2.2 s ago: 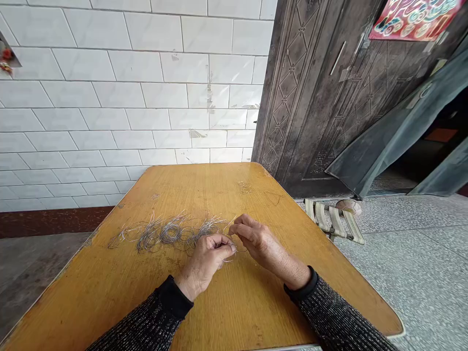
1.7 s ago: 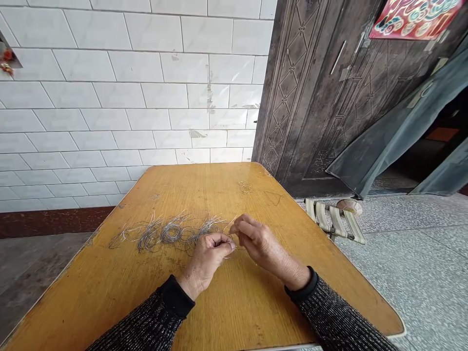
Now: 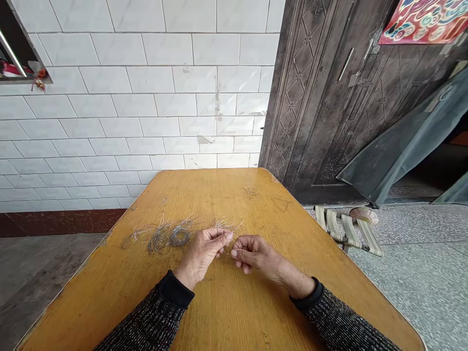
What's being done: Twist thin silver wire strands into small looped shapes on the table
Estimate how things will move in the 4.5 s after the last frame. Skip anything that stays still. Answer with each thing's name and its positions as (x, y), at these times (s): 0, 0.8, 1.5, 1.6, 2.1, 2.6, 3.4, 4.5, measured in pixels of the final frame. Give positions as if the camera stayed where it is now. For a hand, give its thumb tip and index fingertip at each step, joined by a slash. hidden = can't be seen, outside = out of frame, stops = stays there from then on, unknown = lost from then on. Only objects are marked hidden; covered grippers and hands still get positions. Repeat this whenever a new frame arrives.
thin silver wire strand: (230, 243) (232, 245) (234, 236) (238, 228) (253, 195) stops
left hand: (232, 234)/(233, 240) (231, 235)/(230, 242) (217, 223)/(222, 224) (221, 226)/(225, 226) (235, 244)/(242, 248) (238, 245)/(245, 252) (252, 287)/(260, 291) (228, 227)/(237, 235)
right hand: (229, 252)/(236, 259) (232, 251)/(241, 258) (242, 230)/(248, 240) (248, 217)/(254, 227) (252, 192)/(251, 194) (259, 188)/(258, 191) (244, 224)/(246, 227) (236, 245)/(231, 248)

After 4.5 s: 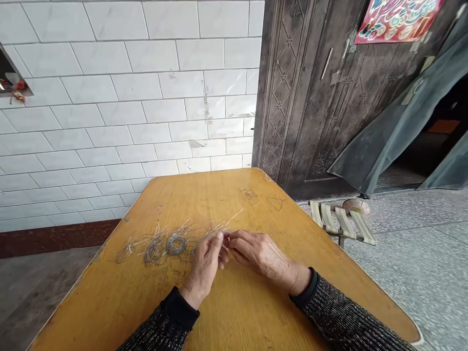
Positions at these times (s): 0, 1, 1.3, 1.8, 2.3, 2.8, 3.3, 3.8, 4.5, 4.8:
thin silver wire strand: (230, 222) (236, 236) (231, 233) (231, 235) (232, 242) (234, 239) (231, 238) (231, 242) (233, 241) (228, 240)
left hand: (223, 233)/(233, 240) (233, 244)/(233, 237) (228, 242)/(231, 241) (230, 250)/(230, 249) (230, 254)/(233, 252) (235, 249)/(236, 244) (230, 242)/(231, 247) (229, 241)/(230, 248) (230, 241)/(229, 241) (226, 237)/(224, 243)
right hand: (233, 250)/(228, 254) (235, 232)/(239, 238) (233, 237)/(235, 237) (237, 237)/(236, 237) (234, 243)/(234, 249) (236, 237)/(237, 241) (239, 245)/(234, 242) (236, 250)/(237, 249) (235, 242)/(240, 246) (230, 243)/(234, 246)

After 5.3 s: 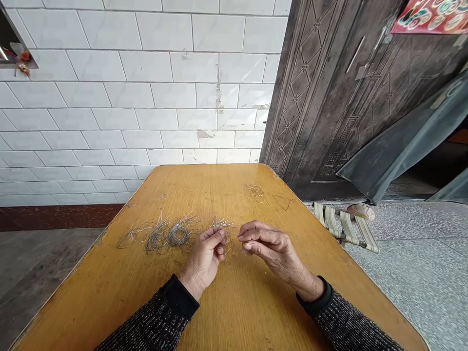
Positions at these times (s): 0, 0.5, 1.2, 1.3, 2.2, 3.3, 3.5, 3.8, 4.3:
thin silver wire strand: (233, 238) (237, 233) (239, 262) (239, 268) (237, 236) (235, 244) (235, 247) (234, 245) (229, 243)
left hand: (227, 232)/(222, 236) (232, 234)/(229, 238) (241, 264)/(236, 267) (241, 272)/(235, 275) (233, 233)/(228, 231) (233, 243)/(237, 248) (236, 243)/(235, 250) (233, 239)/(231, 246) (228, 233)/(224, 245)
right hand: (245, 247)/(240, 249) (247, 230)/(245, 229) (248, 251)/(236, 259) (246, 257)/(237, 269) (243, 238)/(241, 238) (245, 248)/(238, 255) (244, 251)/(238, 259) (238, 248)/(235, 250) (232, 246)/(234, 256)

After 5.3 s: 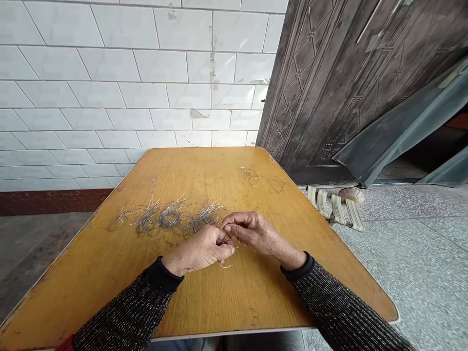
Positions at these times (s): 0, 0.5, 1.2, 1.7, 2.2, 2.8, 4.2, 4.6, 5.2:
thin silver wire strand: (227, 246) (228, 243) (230, 235) (231, 233) (233, 228) (232, 224) (224, 216) (222, 219) (221, 215)
left hand: (232, 250)/(227, 255) (234, 250)/(229, 252) (235, 246)/(231, 246) (236, 244)/(234, 246) (235, 239)/(236, 245) (235, 238)/(234, 241) (221, 215)/(216, 218) (223, 218)/(219, 220) (223, 216)/(224, 223)
right hand: (226, 227)/(222, 236) (231, 229)/(225, 237) (230, 219)/(227, 226) (229, 219)/(230, 227) (231, 212)/(232, 222) (233, 209)/(235, 219) (228, 212)/(231, 217) (219, 223)/(219, 220) (222, 217)/(222, 217)

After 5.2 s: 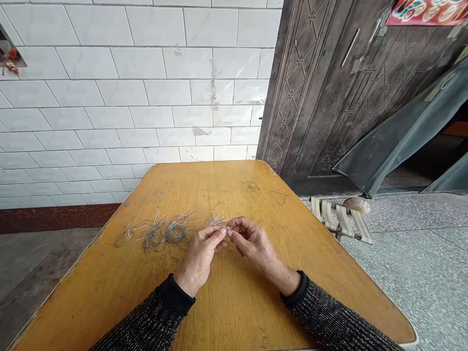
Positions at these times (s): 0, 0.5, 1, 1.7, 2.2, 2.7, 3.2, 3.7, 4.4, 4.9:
thin silver wire strand: (227, 228) (229, 232) (229, 232) (235, 234) (235, 234) (238, 228) (239, 227) (236, 225) (234, 230) (231, 230)
left hand: (228, 230)/(229, 236) (230, 232)/(228, 247) (230, 232)/(229, 247) (229, 234)/(230, 236) (227, 231)/(229, 234) (237, 241)/(236, 229) (236, 237)/(236, 227) (232, 232)/(234, 231) (227, 232)/(226, 234) (230, 230)/(228, 237)
right hand: (228, 231)/(227, 230) (230, 230)/(231, 225) (230, 229)/(232, 233) (236, 225)/(240, 231) (236, 225)/(239, 230) (240, 220)/(241, 226) (241, 219)/(242, 225) (237, 223)/(238, 229) (235, 226)/(236, 231) (230, 230)/(233, 236)

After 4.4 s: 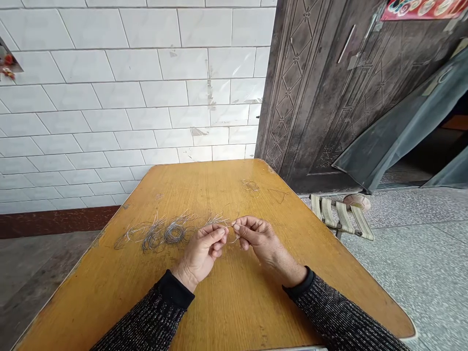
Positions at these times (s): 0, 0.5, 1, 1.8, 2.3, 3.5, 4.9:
thin silver wire strand: (232, 230) (229, 230) (229, 236) (227, 233) (226, 240) (224, 240) (236, 255)
left hand: (225, 232)/(225, 233) (228, 230)/(226, 237) (224, 236)/(225, 237) (222, 230)/(225, 229) (226, 231)/(225, 234) (222, 234)/(221, 240) (236, 266)/(234, 268)
right hand: (233, 226)/(234, 230) (228, 230)/(232, 235) (232, 232)/(230, 237) (228, 233)/(233, 239) (227, 234)/(237, 240) (222, 243)/(229, 245) (246, 244)/(238, 244)

